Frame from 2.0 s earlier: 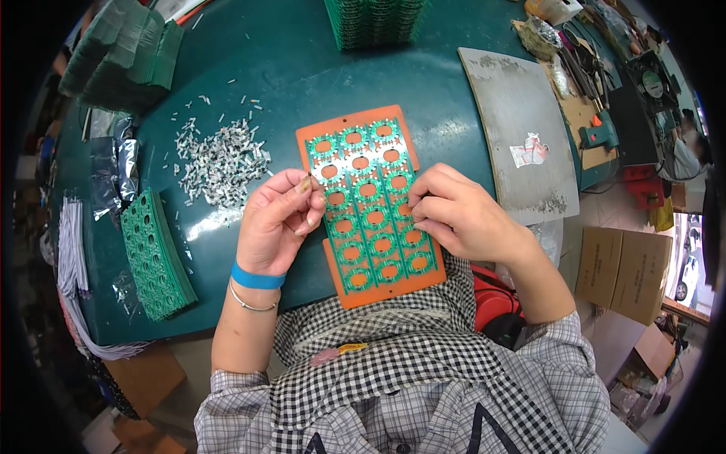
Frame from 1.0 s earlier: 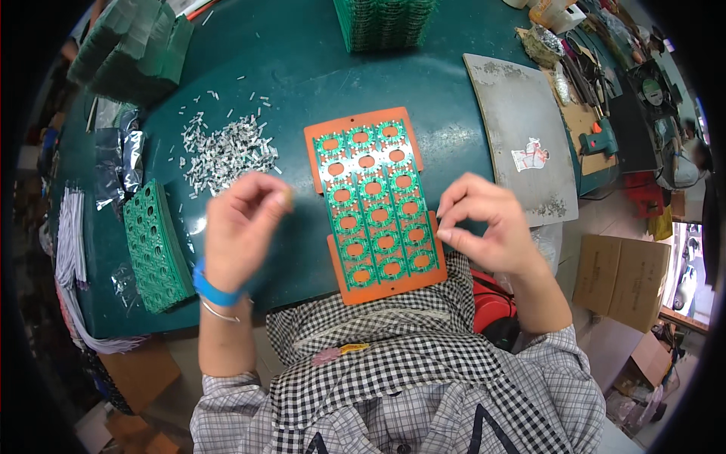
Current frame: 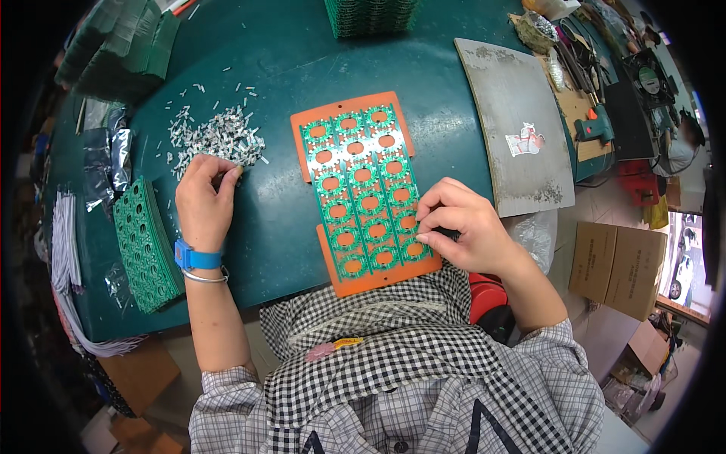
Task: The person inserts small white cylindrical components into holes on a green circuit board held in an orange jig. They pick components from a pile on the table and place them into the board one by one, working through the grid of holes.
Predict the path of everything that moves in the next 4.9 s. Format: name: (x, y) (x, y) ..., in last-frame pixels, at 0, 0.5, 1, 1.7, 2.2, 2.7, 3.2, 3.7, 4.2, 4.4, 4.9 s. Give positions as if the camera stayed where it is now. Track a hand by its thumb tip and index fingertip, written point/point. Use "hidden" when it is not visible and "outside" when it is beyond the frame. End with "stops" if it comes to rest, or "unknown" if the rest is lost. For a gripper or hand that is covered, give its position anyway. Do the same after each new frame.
green circuit board panel: (365, 191) (365, 191) (365, 191) (365, 191) (365, 191) (365, 191) (366, 190) (371, 170) outside outside outside
grey metal plate with sticker: (516, 125) (516, 125) (522, 133) (362, 193) (357, 189) (512, 149) (522, 123) stops
left hand: (233, 169)/(229, 168) (229, 170)/(223, 169) (280, 204)/(276, 185) (297, 213)/(273, 174) (301, 219)/(276, 179) (303, 219)/(298, 203) (326, 228)/(319, 227) (313, 207)/(307, 208) outside outside outside
right hand: (426, 236)/(430, 231) (519, 163)/(523, 147) (579, 177)/(572, 163) (441, 187)/(452, 152) (430, 183)/(440, 148) (567, 155)/(564, 138) (425, 208)/(427, 196) (440, 193)/(439, 172) outside outside outside

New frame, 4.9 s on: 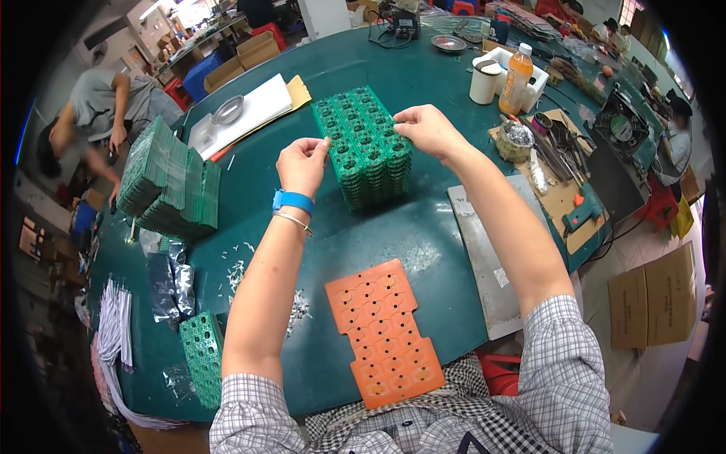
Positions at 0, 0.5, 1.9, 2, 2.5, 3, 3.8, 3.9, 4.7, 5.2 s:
handful of small white components: hidden hidden hidden (273, 311) (250, 307) (261, 320) (296, 324) (298, 321) (332, 333) (327, 336)
left hand: (326, 140)/(324, 146) (285, 192)/(281, 184) (286, 318)/(266, 301) (285, 311)/(270, 301) (245, 298)/(247, 294) (247, 305)/(254, 306) (293, 313)/(299, 298) (295, 310)/(301, 297) (339, 330)/(346, 322) (330, 326)/(338, 320)
right hand: (395, 128)/(395, 120) (403, 116)/(402, 114) (401, 312)/(408, 255) (398, 311)/(401, 258) (365, 331)/(354, 280) (363, 344)/(350, 288) (352, 317)/(344, 289) (353, 312)/(343, 286) (348, 325)/(338, 317) (356, 278)/(356, 276)

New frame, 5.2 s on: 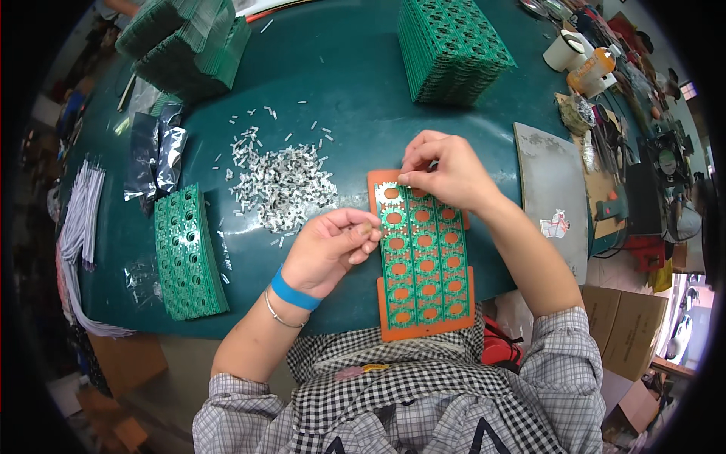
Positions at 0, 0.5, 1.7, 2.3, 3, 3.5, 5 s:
handful of small white components: (358, 238) (346, 235) (352, 234) (328, 232) (360, 245) (359, 249) (345, 230)
left hand: (366, 227)/(376, 221) (348, 208)/(355, 207) (355, 219)/(364, 201) (325, 197)/(348, 192) (366, 228)/(378, 214) (369, 224)/(376, 222) (348, 209)/(354, 206)
right hand: (406, 177)/(407, 174) (400, 179)/(402, 176) (394, 211)/(395, 202) (399, 202)/(406, 196) (399, 212)/(397, 199) (391, 228)/(387, 219) (405, 231)/(415, 227)

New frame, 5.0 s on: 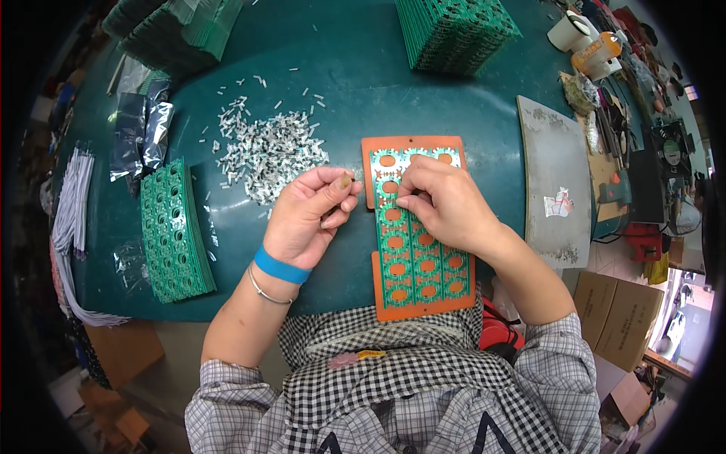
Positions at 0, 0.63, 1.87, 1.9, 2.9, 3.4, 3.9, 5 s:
handful of small white components: (338, 200) (344, 207) (313, 191) (314, 191) (346, 211) (329, 199) (323, 198) (357, 218)
left hand: (341, 177)/(348, 175) (349, 186)/(352, 188) (323, 164)/(334, 145) (323, 164)/(335, 146) (351, 181)/(375, 164) (341, 176)/(354, 155) (327, 162)/(348, 164) (365, 196)/(386, 175)
right hand: (403, 202)/(413, 198) (397, 207)/(397, 197) (403, 224)/(413, 222) (402, 224)/(413, 222) (387, 214)/(385, 201) (411, 256)/(416, 250) (407, 255)/(410, 248) (391, 207)/(391, 197)

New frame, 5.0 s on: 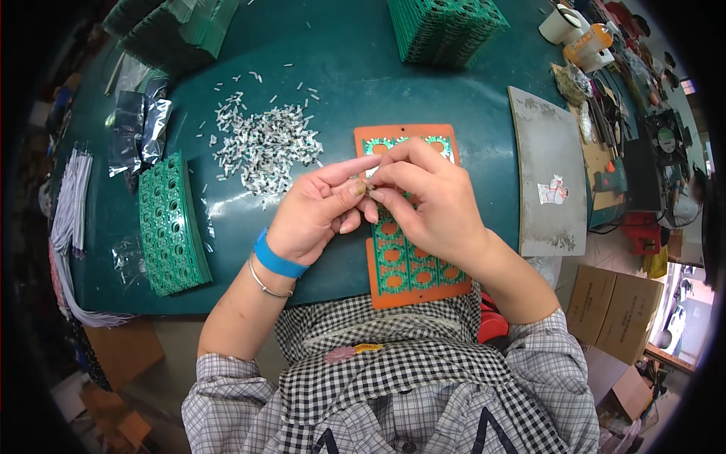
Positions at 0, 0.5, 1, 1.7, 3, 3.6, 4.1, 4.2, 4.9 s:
handful of small white components: (351, 204) (351, 207) (356, 212) hidden (335, 194) (357, 208) (355, 208) (354, 208) (348, 202)
left hand: (358, 182)/(379, 162) (359, 181)/(386, 178) (366, 190)/(387, 200) (349, 175)/(364, 186) (346, 166)/(363, 161) (367, 192)/(381, 185) (382, 202)/(389, 194) (383, 204)/(391, 199) (355, 189)/(363, 180)
right hand: (384, 192)/(383, 182) (388, 190)/(387, 179) (389, 200)/(391, 194) (416, 202)/(422, 207) (402, 269)/(405, 261) (408, 246)/(411, 233) (404, 188)/(409, 183) (410, 183)/(415, 179) (440, 264)/(446, 258)

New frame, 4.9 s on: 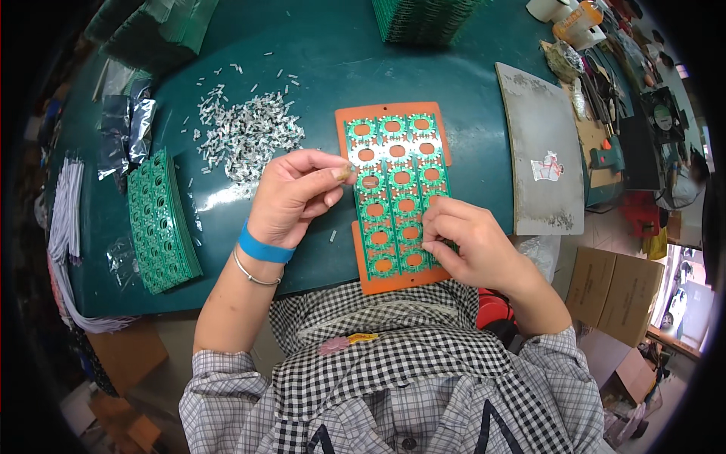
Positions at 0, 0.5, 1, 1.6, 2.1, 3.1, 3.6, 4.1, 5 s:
handful of small white components: (331, 186) (333, 189) (333, 197) (369, 219) (359, 198) (335, 187) (354, 196) (385, 261) hidden
left hand: (337, 172)/(345, 163) (339, 174)/(357, 158) (342, 179)/(358, 172) (374, 208)/(383, 200) (362, 178)/(378, 173) (338, 177)/(341, 183) (356, 192)/(364, 192) (394, 260)/(397, 261) (360, 176)/(361, 170)
right hand: (431, 246)/(437, 239) (428, 248)/(432, 242) (421, 255)/(423, 246) (399, 210)/(408, 197) (427, 205)/(433, 201) (422, 220)/(425, 216) (415, 225)/(419, 217) (410, 261)/(413, 252) (421, 191)/(431, 184)

